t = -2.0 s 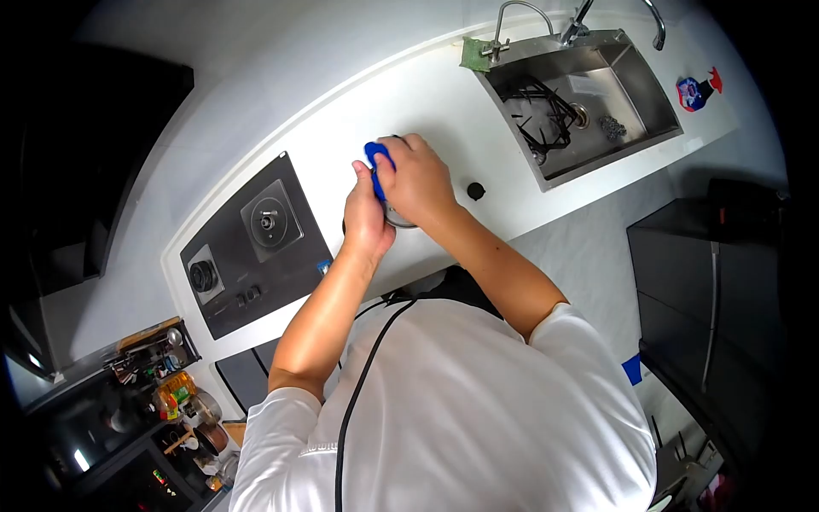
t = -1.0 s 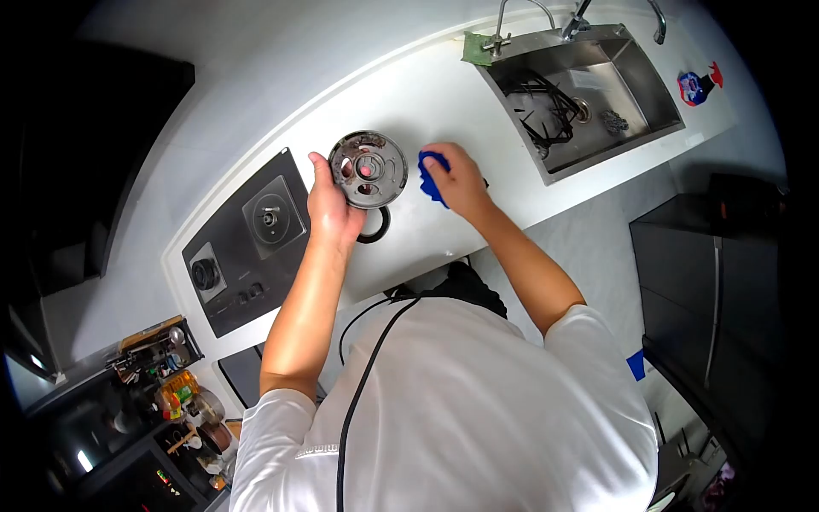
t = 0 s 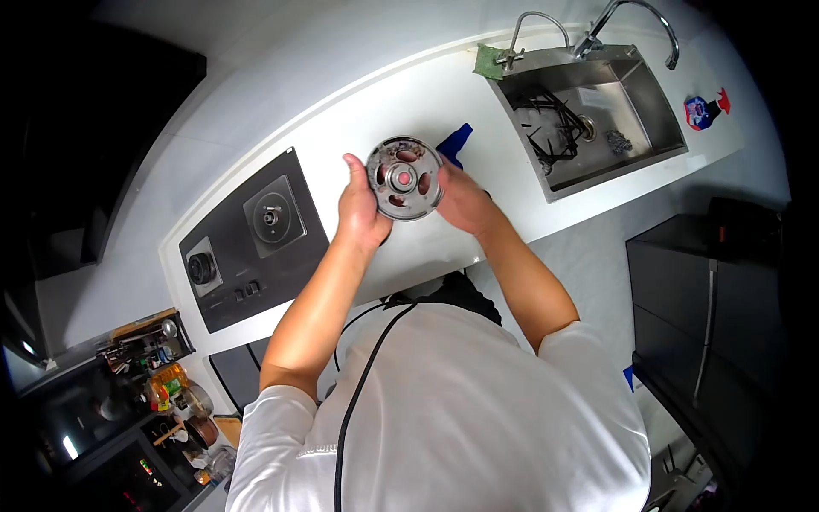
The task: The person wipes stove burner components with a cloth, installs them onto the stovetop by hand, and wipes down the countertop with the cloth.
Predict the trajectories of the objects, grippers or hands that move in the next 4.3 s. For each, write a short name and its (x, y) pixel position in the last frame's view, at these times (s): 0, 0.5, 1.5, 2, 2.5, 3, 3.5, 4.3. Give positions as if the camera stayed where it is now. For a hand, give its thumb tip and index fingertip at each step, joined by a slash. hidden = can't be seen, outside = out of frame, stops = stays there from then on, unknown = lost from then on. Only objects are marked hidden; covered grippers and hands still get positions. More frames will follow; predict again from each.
round metal burner base with holes: (404, 178) (420, 173) (580, 124) (561, 136) (356, 224) (295, 262) (256, 229) (261, 230)
left hand: (343, 156)/(390, 153) (385, 154)/(403, 165) (408, 185)/(392, 177) (448, 215)/(440, 188) (342, 231)/(351, 229) (289, 263)/(297, 262) (255, 235)/(259, 230) (252, 239)/(258, 233)
right hand: (435, 168)/(410, 152) (413, 219)/(409, 132) (570, 140)/(580, 94) (550, 147)/(555, 114) (367, 197)/(357, 207) (303, 285)/(300, 231) (270, 249)/(252, 203) (267, 216)/(262, 203)

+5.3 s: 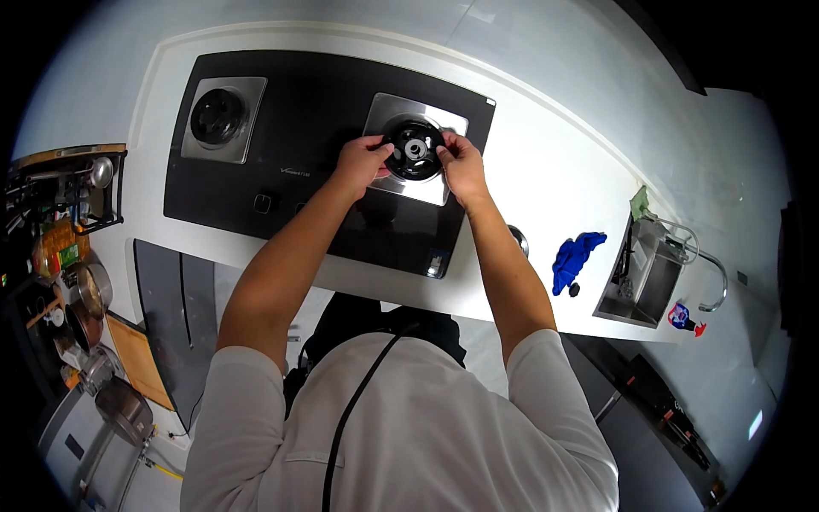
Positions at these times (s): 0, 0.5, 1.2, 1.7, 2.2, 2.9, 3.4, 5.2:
left hand: (393, 145)/(389, 140) (389, 144)/(374, 138) (390, 143)/(375, 137) (391, 144)/(376, 135) (408, 166)/(382, 128) (455, 241)/(445, 224) (496, 271)/(484, 253) (421, 270)/(414, 251)
right hand: (437, 147)/(437, 137) (438, 146)/(443, 131) (436, 141)/(441, 128) (436, 145)/(439, 129) (432, 151)/(438, 127) (513, 257)/(529, 240) (568, 295)/(584, 284) (547, 260)/(548, 243)

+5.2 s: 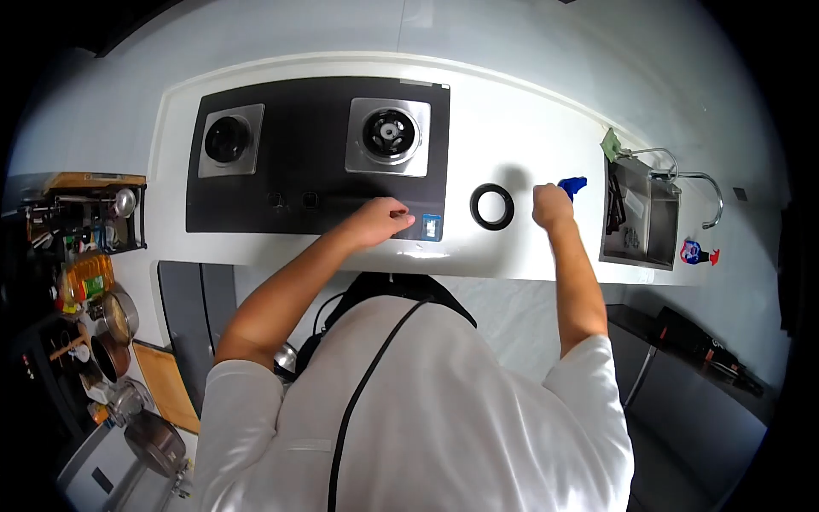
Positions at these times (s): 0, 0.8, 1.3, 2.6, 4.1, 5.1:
small black burner cap: hidden (560, 170) (443, 189) (407, 133) (389, 131) (389, 131)
left hand: (412, 219)/(405, 211) (503, 192)/(500, 182) (442, 188)/(445, 193) (367, 187)/(367, 182) stops
right hand: (525, 197)/(523, 184) (565, 189)/(553, 150) (444, 205)/(439, 179) (406, 143)/(406, 124) (387, 137)/(388, 124) (388, 138)/(386, 123)

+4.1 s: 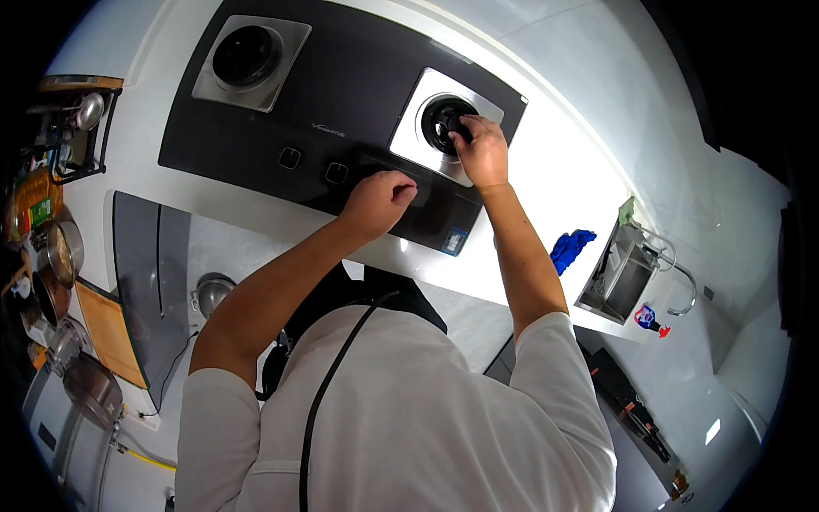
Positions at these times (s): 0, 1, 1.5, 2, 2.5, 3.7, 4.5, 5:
black burner ring: (511, 236) (511, 236) (511, 236) (511, 236) (512, 236) (574, 253) (478, 144) (449, 123)
left hand: (413, 191)/(410, 185) (417, 188)/(414, 183) (419, 186)/(416, 180) (429, 182)/(426, 173) (456, 151)/(458, 132) (507, 259)/(500, 239) (441, 233)/(430, 212) (397, 220)/(388, 200)
right hand: (455, 135)/(463, 120) (456, 136)/(460, 119) (456, 136)/(458, 120) (473, 145)/(488, 126) (502, 256)/(546, 237) (564, 271)/(589, 238) (475, 179)/(512, 125) (442, 152)/(478, 97)

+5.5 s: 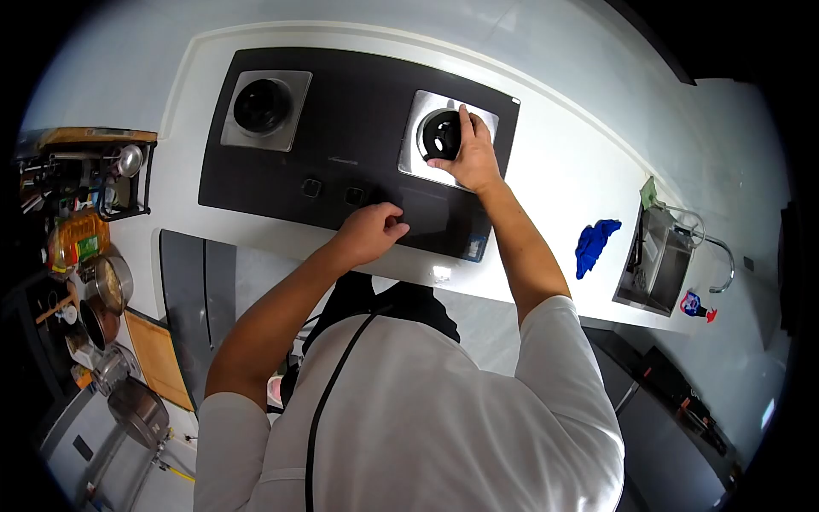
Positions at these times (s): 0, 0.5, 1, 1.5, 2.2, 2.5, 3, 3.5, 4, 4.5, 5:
left hand: (404, 228)/(397, 214) (418, 172)/(412, 156) (420, 137)/(420, 124) (427, 120)/(430, 113) (423, 121)/(426, 119) (423, 117)/(429, 109) (428, 120)/(430, 113) (424, 128)/(424, 123) (424, 130)/(421, 127) (434, 135)/(422, 126) (425, 157)/(419, 149)
right hand: (434, 164)/(464, 105) (453, 170)/(484, 116) (454, 171)/(488, 123) (439, 165)/(491, 131) (444, 167)/(489, 126) (440, 166)/(493, 130) (440, 167)/(487, 131) (447, 166)/(488, 128) (447, 166)/(485, 124) (444, 165)/(486, 131) (459, 175)/(497, 140)

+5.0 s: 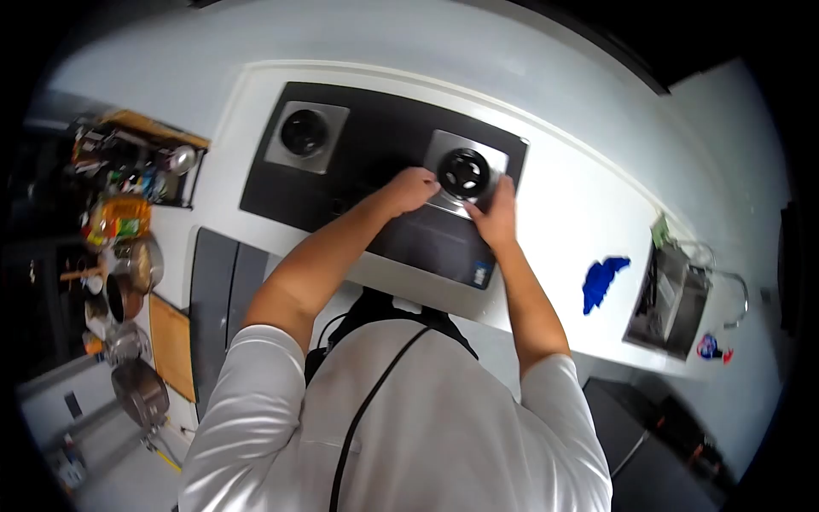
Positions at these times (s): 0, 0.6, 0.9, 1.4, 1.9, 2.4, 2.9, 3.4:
blue cloth: (600, 282) (600, 282) (600, 282) (600, 282) (600, 282) (590, 264) (530, 163) (580, 271)
left hand: (436, 186)/(433, 180) (297, 167)/(275, 153) (310, 151)/(278, 125) (311, 151)/(288, 119) (314, 185)/(292, 154) (379, 296)/(366, 281) (381, 358)/(373, 351) (458, 321)/(448, 306)
right hand: (467, 204)/(502, 173) (519, 316)/(548, 309) (490, 339)/(519, 333) (471, 354)/(502, 348) (523, 332)/(554, 322) (577, 247)/(587, 237) (526, 184)/(527, 167) (574, 286)/(576, 270)

